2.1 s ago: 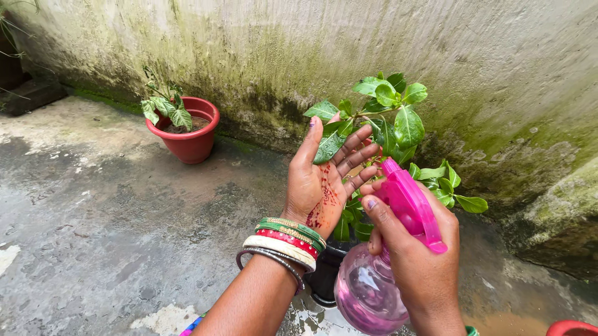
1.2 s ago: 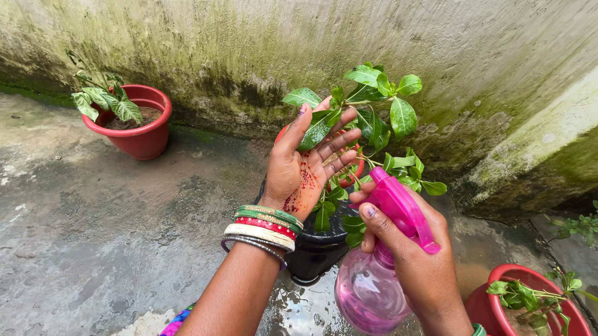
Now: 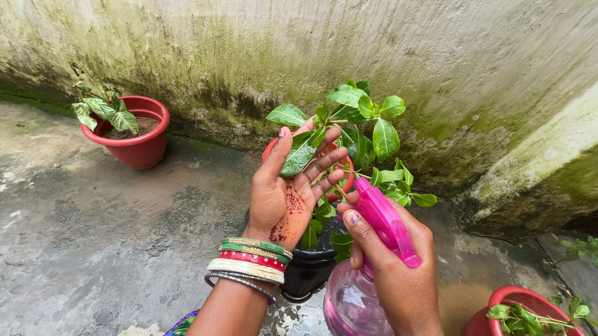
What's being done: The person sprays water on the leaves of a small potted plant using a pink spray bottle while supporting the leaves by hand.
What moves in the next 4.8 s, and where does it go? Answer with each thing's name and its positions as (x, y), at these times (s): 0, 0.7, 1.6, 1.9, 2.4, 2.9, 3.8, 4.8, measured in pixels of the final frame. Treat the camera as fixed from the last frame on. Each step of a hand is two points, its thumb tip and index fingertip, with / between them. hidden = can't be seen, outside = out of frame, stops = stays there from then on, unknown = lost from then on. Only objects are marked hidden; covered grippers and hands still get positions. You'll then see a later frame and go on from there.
pink spray bottle: (370, 263) (367, 265) (355, 263) (366, 269) (384, 270) (384, 270) (387, 274) (390, 272)
left hand: (280, 133)/(315, 119) (281, 134)/(320, 120) (295, 142)/(325, 126) (291, 143)/(308, 125) (294, 148)/(308, 131) (295, 151)/(312, 135) (304, 151)/(321, 137) (323, 156)/(321, 136)
right hand: (351, 215)/(349, 197) (349, 210)/(348, 189) (323, 229)/(330, 219) (341, 236)/(344, 216) (358, 233)/(360, 218) (359, 232)/(362, 220) (359, 236)/(362, 218) (365, 233)/(368, 220)

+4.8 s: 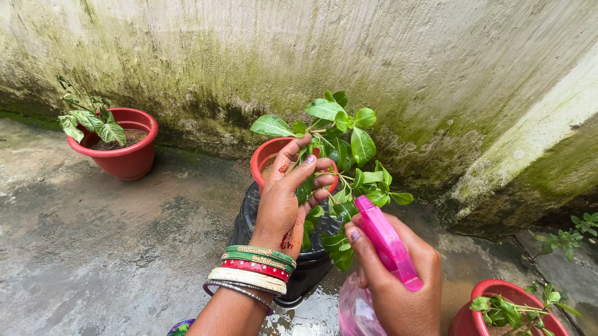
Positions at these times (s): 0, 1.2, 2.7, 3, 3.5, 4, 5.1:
pink spray bottle: (376, 269) (384, 267) (383, 263) (381, 263) (382, 263) (386, 254) (340, 236)
left hand: (309, 160)/(307, 140) (286, 162)/(302, 154) (301, 156)/(314, 147) (300, 155)/(315, 150) (305, 160)/(315, 154) (341, 203)/(339, 176) (354, 238)/(333, 175)
right hand: (350, 232)/(353, 219) (359, 231)/(361, 221) (367, 225)/(371, 210) (359, 231)/(363, 216) (360, 229)/(363, 215) (375, 211)/(378, 198) (430, 192)/(390, 174)

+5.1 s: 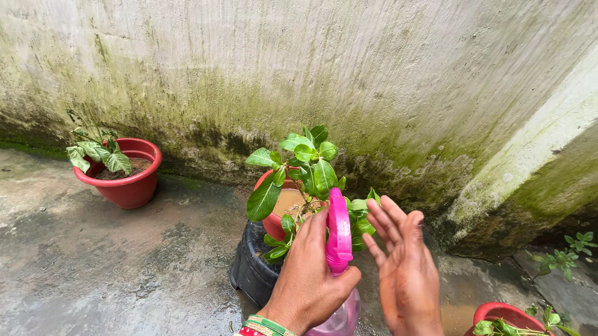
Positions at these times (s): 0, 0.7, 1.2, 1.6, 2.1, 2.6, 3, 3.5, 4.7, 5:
pink spray bottle: (338, 263) (338, 266) (346, 277) (359, 288) (364, 292) (333, 279) (333, 276) (352, 288) (329, 273) (325, 266)
left hand: (352, 265)/(331, 203) (350, 264)/(336, 215) (352, 294)/(349, 241) (359, 313)/(355, 271) (362, 319)/(357, 278) (336, 297)/(331, 263) (340, 286)/(336, 254) (354, 308)/(347, 281) (338, 279)/(328, 259) (331, 270)/(325, 246)
right hand: (421, 219)/(384, 201) (377, 233)/(356, 231) (405, 208)/(378, 203) (414, 210)/(377, 205) (409, 214)/(369, 208) (410, 215)/(372, 208) (407, 218)/(371, 212) (407, 218)/(373, 213) (392, 219)/(374, 222) (388, 218)/(369, 212)

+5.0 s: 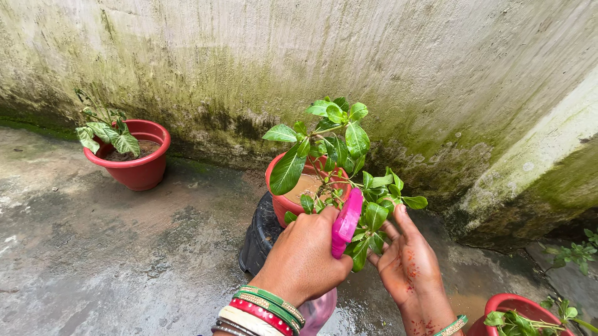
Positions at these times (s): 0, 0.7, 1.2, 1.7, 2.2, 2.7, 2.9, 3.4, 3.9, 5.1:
pink spray bottle: (337, 252) (373, 263) (389, 273) (388, 274) (389, 272) (384, 269) (381, 268) (383, 267) (396, 269) (380, 265)
left hand: (345, 257)/(338, 232) (388, 269)/(379, 244) (387, 290)/(378, 273) (386, 291)/(379, 268) (388, 288)/(377, 261) (384, 281)/(374, 255) (382, 285)/(368, 262) (380, 280)/(370, 258) (393, 287)/(383, 262) (375, 278)/(367, 259)
right hand: (402, 206)/(382, 200) (410, 218)/(398, 217) (410, 214)/(403, 210) (412, 212)/(396, 207) (412, 210)/(388, 209) (407, 208)/(391, 213) (407, 212)/(392, 217) (398, 208)/(389, 200) (397, 208)/(386, 202) (414, 205)/(390, 197)

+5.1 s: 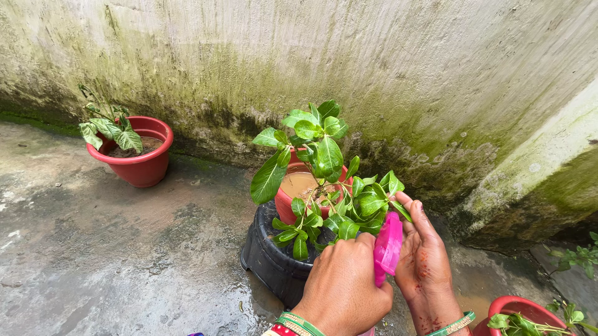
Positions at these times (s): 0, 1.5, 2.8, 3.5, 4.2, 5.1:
pink spray bottle: (383, 265) (378, 263) (378, 266) (369, 264) (370, 263) (383, 279)
left hand: (378, 278)/(370, 258) (377, 275)/(365, 254) (379, 268)/(366, 249) (368, 273)/(356, 254) (371, 268)/(359, 248) (391, 284)/(389, 239)

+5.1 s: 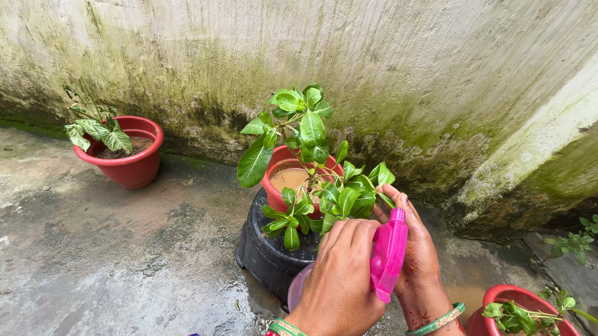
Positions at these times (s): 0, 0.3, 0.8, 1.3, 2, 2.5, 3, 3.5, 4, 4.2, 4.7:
pink spray bottle: (374, 271) (375, 272) (363, 261) (366, 261) (325, 256) (336, 263) (337, 263) (336, 261) (329, 261) (329, 263) (323, 265)
left hand: (382, 276)/(379, 230) (379, 279)/(371, 238) (368, 264)/(357, 233) (371, 262)/(361, 223) (330, 267)/(321, 222) (346, 259)/(332, 239) (341, 264)/(333, 238) (341, 263)/(333, 233) (335, 263)/(328, 242) (332, 263)/(325, 235) (326, 267)/(320, 246)
right hand: (406, 196)/(383, 186) (400, 195)/(384, 184) (358, 220)/(365, 185) (363, 218)/(373, 178) (352, 210)/(365, 173) (354, 247)/(375, 208) (368, 240)/(390, 202) (377, 243)/(402, 205) (360, 237)/(377, 201) (353, 234)/(377, 196) (342, 242)/(368, 196)

